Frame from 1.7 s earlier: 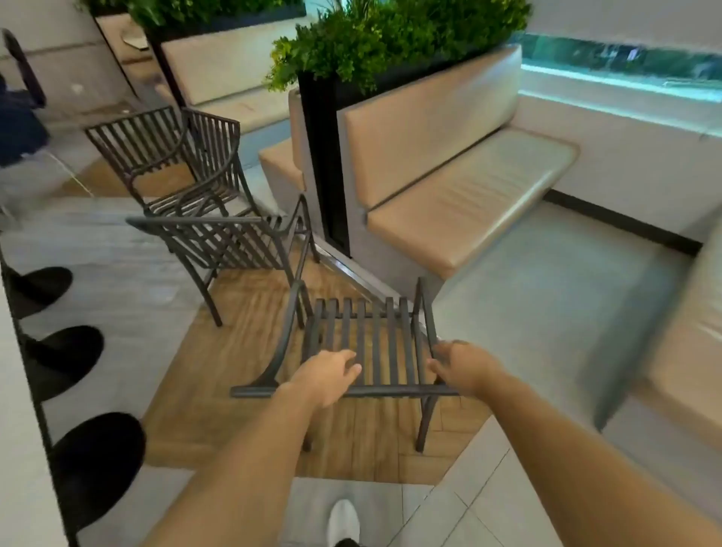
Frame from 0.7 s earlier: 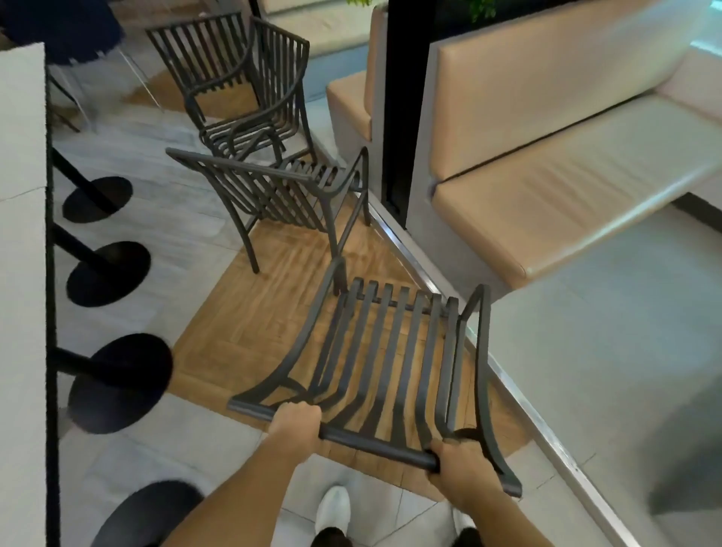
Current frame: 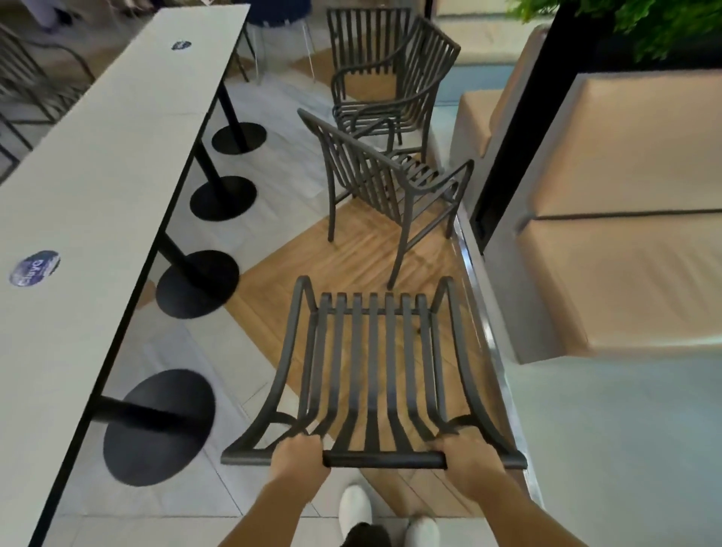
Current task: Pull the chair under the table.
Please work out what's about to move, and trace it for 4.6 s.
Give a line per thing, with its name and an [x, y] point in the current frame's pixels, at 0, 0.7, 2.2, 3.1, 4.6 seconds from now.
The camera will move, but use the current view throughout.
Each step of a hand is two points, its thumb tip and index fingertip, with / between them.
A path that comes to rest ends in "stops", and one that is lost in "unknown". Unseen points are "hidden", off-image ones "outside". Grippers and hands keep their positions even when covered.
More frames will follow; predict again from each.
dark gray slatted metal armchair: [373, 383] [354, 362] [242, 398] [201, 384] hidden
left hand: [321, 455]/[314, 451] [344, 449]/[344, 448] [309, 458]/[308, 458] [283, 403]/[263, 425] [349, 129]/[345, 136]
right hand: [445, 457]/[429, 450] [443, 379]/[421, 384] [316, 325]/[301, 349] [272, 346]/[257, 344] [390, 134]/[393, 144]

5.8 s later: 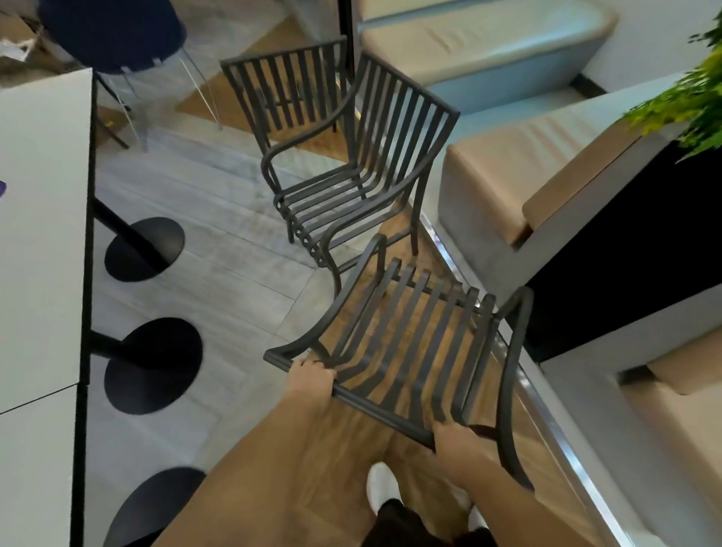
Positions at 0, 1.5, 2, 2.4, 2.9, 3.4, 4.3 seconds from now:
dark gray slatted metal armchair: [406, 350] [403, 421] [363, 472] [347, 502] [316, 528] [274, 531] [221, 511]
left hand: [328, 384]/[331, 378] outside outside outside outside outside [285, 503]/[285, 519]
right hand: [434, 444]/[432, 436] [530, 465]/[521, 464] [487, 442]/[478, 444] [440, 421]/[433, 430] [381, 442]/[380, 447] [315, 452]/[314, 461] [283, 431]/[278, 424]

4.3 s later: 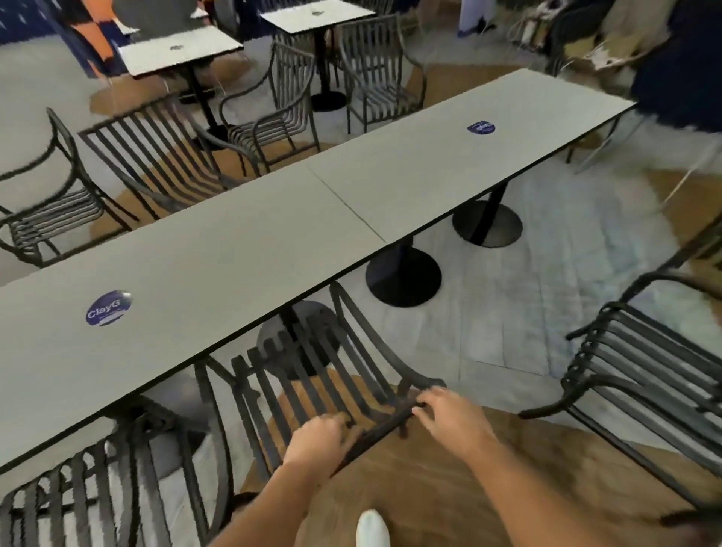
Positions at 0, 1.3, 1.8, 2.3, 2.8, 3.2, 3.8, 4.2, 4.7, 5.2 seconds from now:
dark gray slatted metal armchair: [660, 367] [660, 367] [660, 367] outside outside [704, 407] [634, 381] [587, 357] [586, 350] [581, 348]
left hand: [363, 426]/[350, 429] outside outside outside outside outside outside outside/[710, 414] outside/[695, 408] [692, 416]/[679, 395]
right hand: [413, 406]/[415, 399] outside outside outside outside outside outside outside outside outside

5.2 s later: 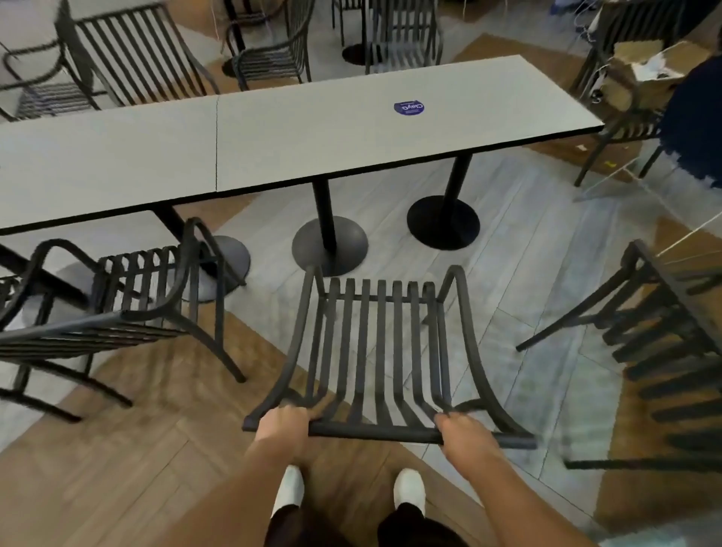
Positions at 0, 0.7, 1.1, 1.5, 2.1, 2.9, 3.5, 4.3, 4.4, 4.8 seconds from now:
dark gray slatted metal armchair: [381, 355] [358, 338] [339, 307] [324, 282] [320, 258] [357, 247] stops
dark gray slatted metal armchair: [671, 350] [671, 350] [671, 350] [671, 350] [671, 350] [671, 350] [671, 350] outside outside [718, 336]
left hand: [302, 426]/[325, 408] [295, 411]/[314, 393] [273, 358]/[294, 343] [259, 318]/[278, 305] [257, 279]/[272, 267] [347, 235]/[344, 237] [534, 258]/[525, 266] [699, 293]/[712, 286] [696, 293]/[708, 284] [673, 301]/[675, 301]
right hand: [452, 435]/[443, 425] [442, 373]/[435, 371] [408, 328]/[402, 326] [384, 293]/[380, 293] [370, 267]/[367, 267] [402, 223]/[406, 229] [632, 299]/[629, 309] outside outside outside

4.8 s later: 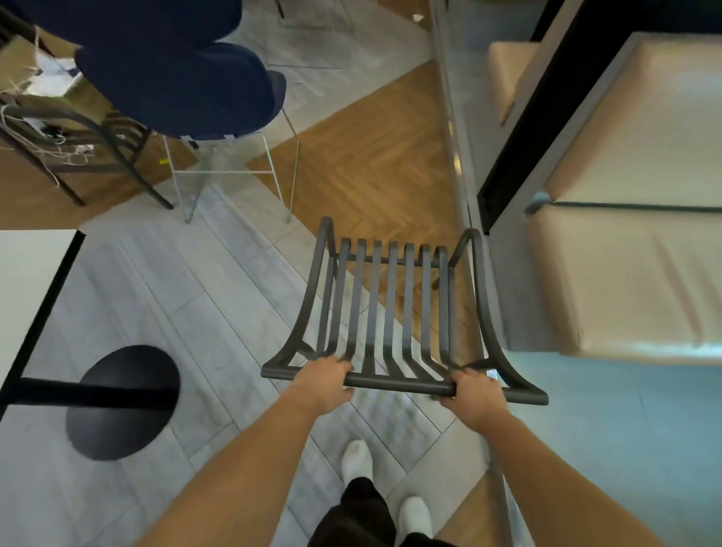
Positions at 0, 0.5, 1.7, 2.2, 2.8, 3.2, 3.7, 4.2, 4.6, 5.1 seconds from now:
dark gray slatted metal armchair: [389, 316] [391, 317] [339, 376] [318, 374] [291, 411] [248, 416] [189, 416] [152, 418] [143, 417] [149, 413]
left hand: [352, 385]/[350, 366] [336, 381]/[336, 377] [369, 496]/[362, 490] [368, 485]/[361, 474] [374, 499]/[362, 485] [315, 505]/[293, 489] [234, 508]/[215, 489] [185, 504]/[167, 487] [173, 456]/[150, 472] [148, 403]/[157, 412]
right hand: [438, 396]/[445, 383] [466, 385]/[458, 382] [455, 371]/[442, 378] [417, 336]/[406, 344] [372, 335]/[368, 344] [316, 340]/[313, 348] [248, 342]/[244, 352] [210, 340]/[207, 352] [205, 347]/[198, 353] [164, 339]/[182, 333]

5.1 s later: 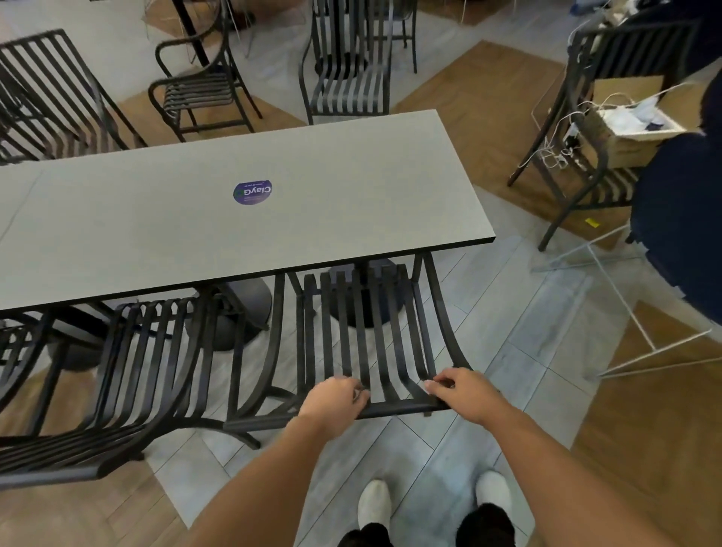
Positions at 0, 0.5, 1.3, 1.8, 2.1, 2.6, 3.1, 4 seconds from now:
left hand: [368, 389]/[361, 392] [487, 328]/[478, 334] [512, 196]/[505, 213] [493, 121]/[486, 137] [493, 89]/[488, 103] [469, 49]/[464, 62] [433, 20]/[430, 32] outside
right hand: [426, 383]/[435, 391] [550, 329]/[556, 333] [563, 191]/[567, 198] [536, 119]/[540, 125] [529, 84]/[535, 90] [501, 46]/[509, 50] [469, 15]/[477, 12] outside

